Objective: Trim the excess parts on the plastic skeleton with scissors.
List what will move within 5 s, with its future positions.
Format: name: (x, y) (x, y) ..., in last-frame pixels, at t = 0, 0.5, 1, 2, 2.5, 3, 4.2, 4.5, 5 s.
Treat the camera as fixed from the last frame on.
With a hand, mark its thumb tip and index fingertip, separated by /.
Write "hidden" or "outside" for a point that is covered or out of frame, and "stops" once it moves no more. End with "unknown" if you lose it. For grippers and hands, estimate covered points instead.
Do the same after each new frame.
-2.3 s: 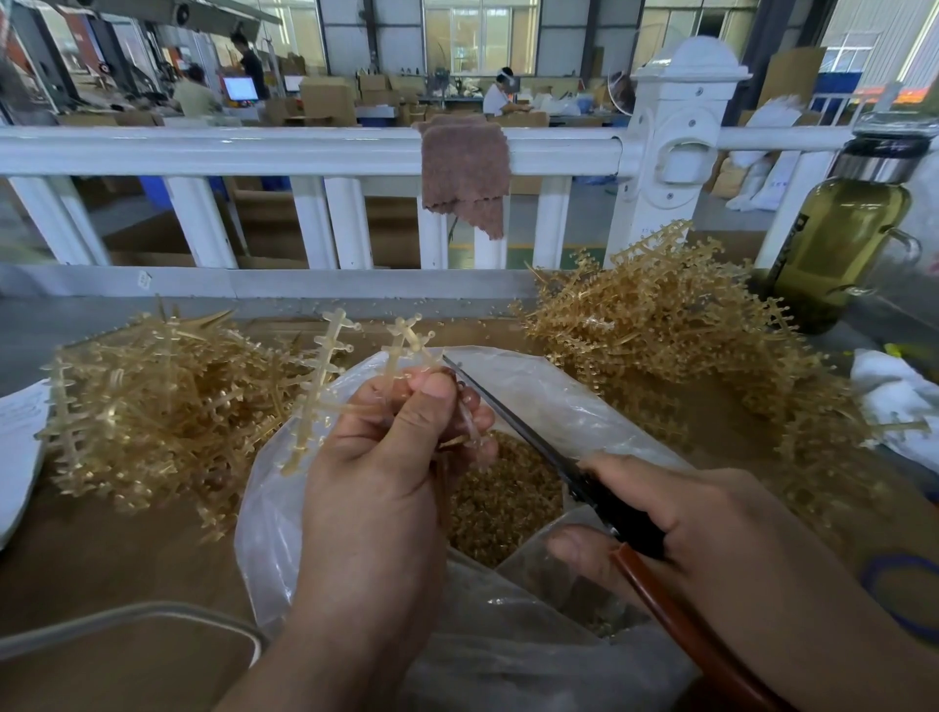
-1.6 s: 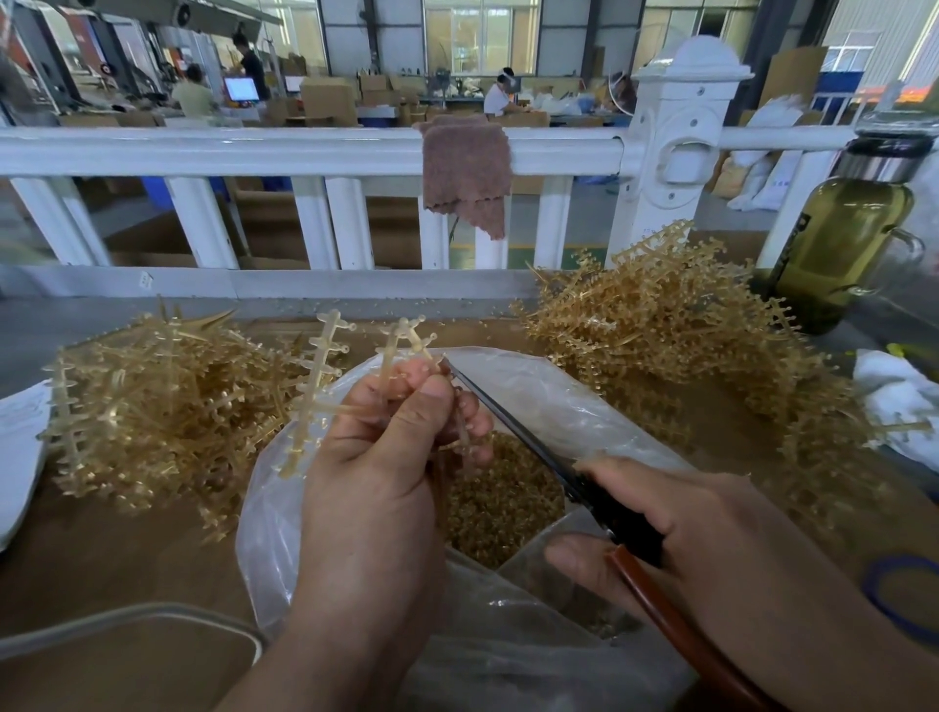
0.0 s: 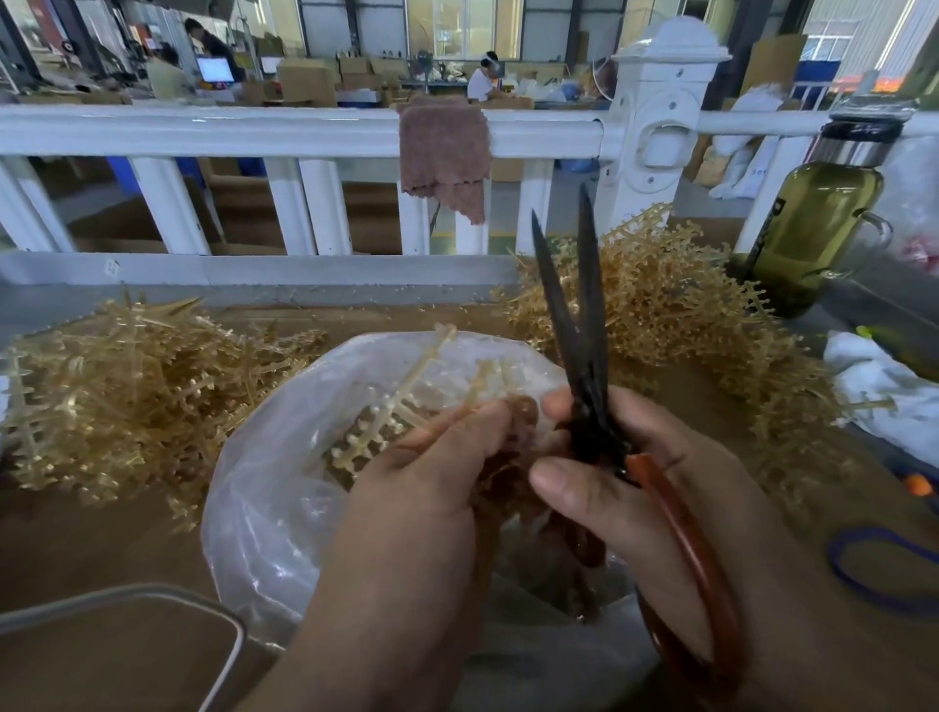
red-handled scissors: (607, 448) (614, 449) (621, 449) (617, 480) (629, 477) (628, 481) (618, 485) stops
amber plastic skeleton: (440, 404) (480, 467) (525, 536) (465, 449) (478, 458) stops
left hand: (525, 425)/(548, 415) (460, 373)/(437, 333) (573, 484)/(553, 469) (454, 370)/(446, 394) (453, 382)/(457, 405) (457, 385)/(470, 411) (448, 388)/(468, 419) (437, 378)/(459, 414) (453, 384)/(469, 418)

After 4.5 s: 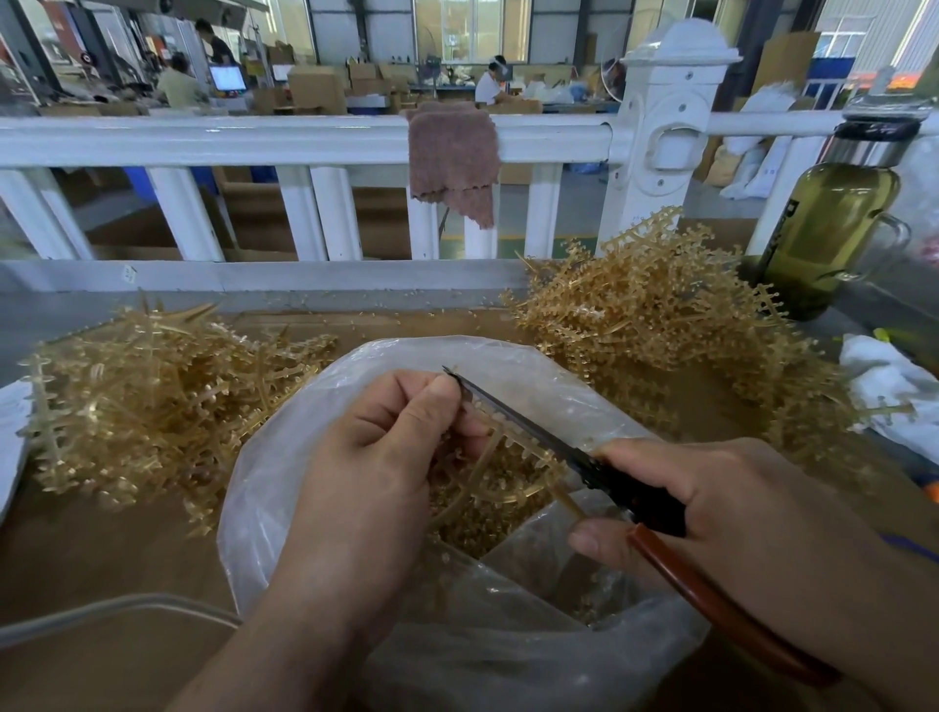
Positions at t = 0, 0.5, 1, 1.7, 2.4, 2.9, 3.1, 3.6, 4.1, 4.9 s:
red-handled scissors: (627, 495) (626, 495) (625, 503) (635, 459) (699, 415) (713, 404) (716, 405) (644, 492) (634, 494) (630, 501)
amber plastic skeleton: (484, 467) (487, 471) (490, 479) (531, 486) (547, 438) (553, 436) (497, 397) (425, 360) (408, 341) (417, 346)
left hand: (449, 387)/(470, 423) (464, 393)/(481, 426) (462, 403)/(484, 437) (504, 414)/(529, 451) (554, 462)/(559, 467) (578, 503)/(560, 431) (497, 436)/(497, 392) (457, 394)/(427, 371) (427, 375)/(393, 348) (426, 379)/(406, 347)
right hand: (573, 539)/(593, 508) (574, 534)/(606, 516) (572, 542)/(628, 529) (572, 494)/(559, 421) (616, 433)/(628, 373) (648, 408)/(655, 355) (657, 427)/(642, 357) (592, 558)/(570, 471) (584, 553)/(569, 487) (583, 565)/(580, 481)

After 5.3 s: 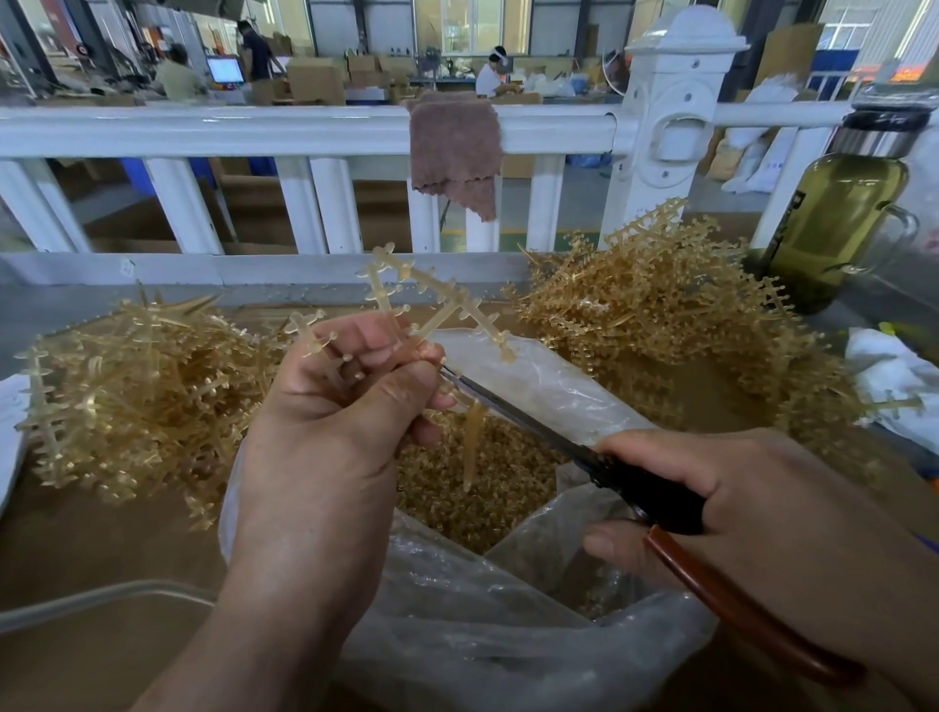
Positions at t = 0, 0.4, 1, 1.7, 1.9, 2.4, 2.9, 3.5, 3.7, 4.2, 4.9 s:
red-handled scissors: (640, 492) (642, 491) (639, 495) (632, 495) (634, 498) (630, 499) (628, 499) (626, 499) (619, 501) stops
amber plastic skeleton: (423, 335) (425, 335) (427, 350) (427, 352) (430, 354) stops
left hand: (429, 372)/(409, 338) (430, 374)/(413, 342) (432, 377)/(417, 352) (435, 378)/(428, 351) (436, 379)/(429, 353) (438, 383)/(433, 358) (439, 385)/(418, 359) (439, 383)/(415, 359) (433, 383)/(413, 360) (448, 384)/(436, 370) (442, 384)/(423, 371)
right hand: (593, 546)/(590, 486) (598, 544)/(594, 490) (594, 542)/(600, 510) (581, 538)/(608, 509) (598, 540)/(614, 513) (579, 538)/(602, 513) (578, 541)/(607, 518) (571, 535)/(617, 520) (569, 539)/(608, 518) (568, 535)/(598, 507) (555, 532)/(607, 526)

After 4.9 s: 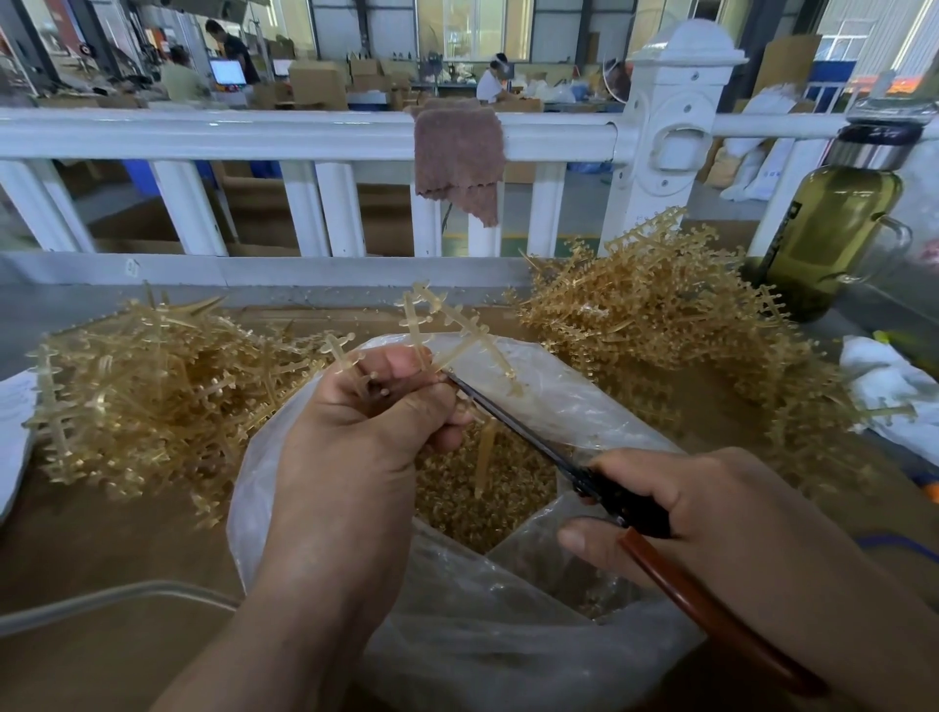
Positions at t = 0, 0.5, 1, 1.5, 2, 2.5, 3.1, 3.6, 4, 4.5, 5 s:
red-handled scissors: (616, 502) (619, 503) (623, 511) (632, 495) (642, 483) (630, 500) (618, 499) (609, 502) (613, 500) (608, 499) (597, 506)
amber plastic skeleton: (439, 363) (442, 361) (433, 365) (452, 352) (486, 373) (475, 379) (474, 377) (467, 381) stops
left hand: (449, 386)/(432, 372) (453, 383)/(450, 370) (444, 388)/(423, 369) (481, 397)/(447, 380) (474, 386)/(473, 376) (468, 386)/(475, 391) (472, 385)/(478, 397) (466, 384)/(469, 392) (468, 388)/(474, 398) (472, 389)/(474, 397) (464, 389)/(474, 396)
right hand: (560, 530)/(609, 526) (566, 524)/(600, 521) (578, 533)/(575, 518) (601, 525)/(559, 484) (591, 495)/(580, 501) (582, 555)/(568, 485) (559, 552)/(578, 491) (541, 540)/(580, 497) (539, 540)/(590, 504) (536, 539)/(573, 488) (538, 570)/(553, 479)

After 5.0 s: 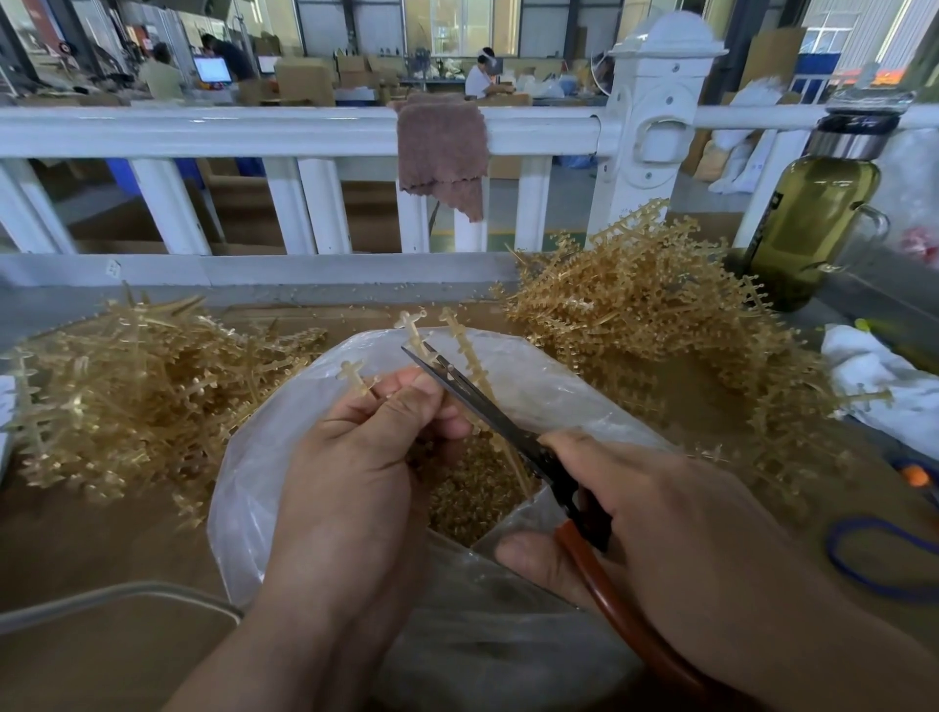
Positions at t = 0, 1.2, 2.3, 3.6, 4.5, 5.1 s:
amber plastic skeleton: (440, 379) (448, 380) (441, 382) (439, 376) (439, 377) (421, 370)
left hand: (440, 386)/(450, 392) (435, 370)/(441, 379) (431, 387)/(434, 399) (431, 381)/(435, 392) (434, 378)/(436, 396) (413, 371)/(417, 388)
right hand: (509, 564)/(531, 474) (510, 535)/(553, 493) (498, 531)/(542, 490) (506, 539)/(529, 491) (499, 536)/(551, 503) (527, 552)/(544, 473)

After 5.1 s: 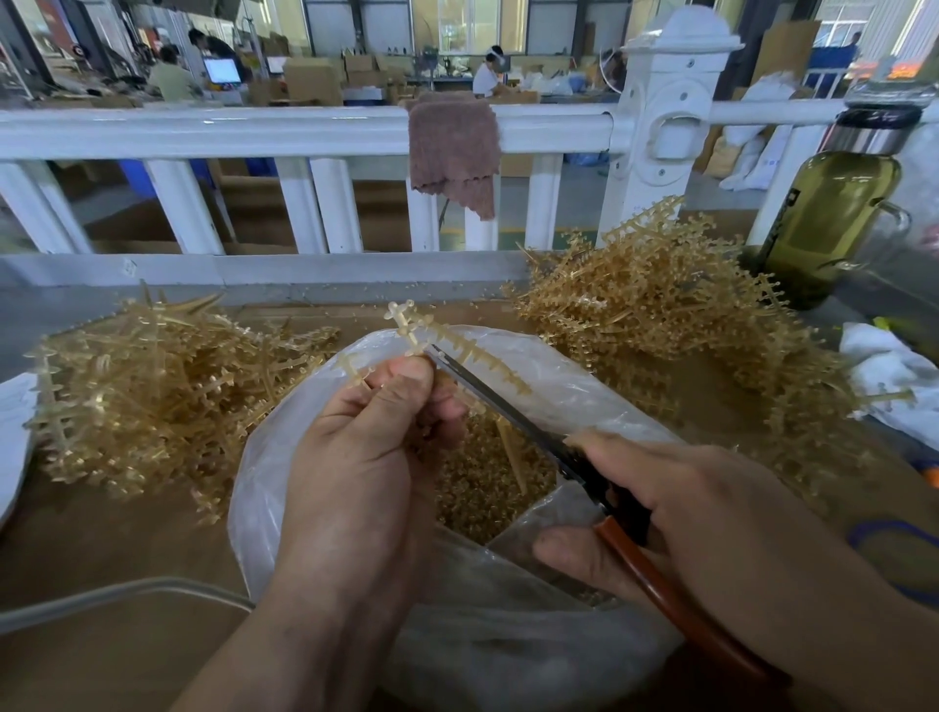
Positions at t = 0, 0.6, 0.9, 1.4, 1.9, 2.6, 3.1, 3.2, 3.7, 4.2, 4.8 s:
red-handled scissors: (605, 493) (604, 492) (603, 494) (606, 494) (592, 500) (626, 480) (595, 498) (593, 499) (592, 499) (602, 491) (609, 485)
amber plastic skeleton: (437, 367) (431, 363) (429, 364) (438, 367) (434, 362) (451, 365) (448, 369) (450, 370) (450, 374) (459, 380) (460, 372)
left hand: (429, 368)/(434, 385) (419, 360)/(426, 371) (417, 360)/(429, 372) (423, 368)/(429, 380) (421, 362)/(423, 377) (409, 353)/(442, 367) (413, 359)/(443, 370) (413, 362)/(441, 369) (418, 370)/(441, 374) (421, 352)/(441, 361) (427, 358)/(433, 365)
right hand: (547, 548)/(560, 470) (534, 527)/(582, 510) (534, 536)/(572, 504) (533, 527)/(609, 522) (527, 534)/(560, 510) (557, 515)/(571, 479) (528, 531)/(576, 517) (530, 530)/(581, 518) (531, 515)/(587, 522) (552, 521)/(579, 501) (550, 519)/(541, 471)

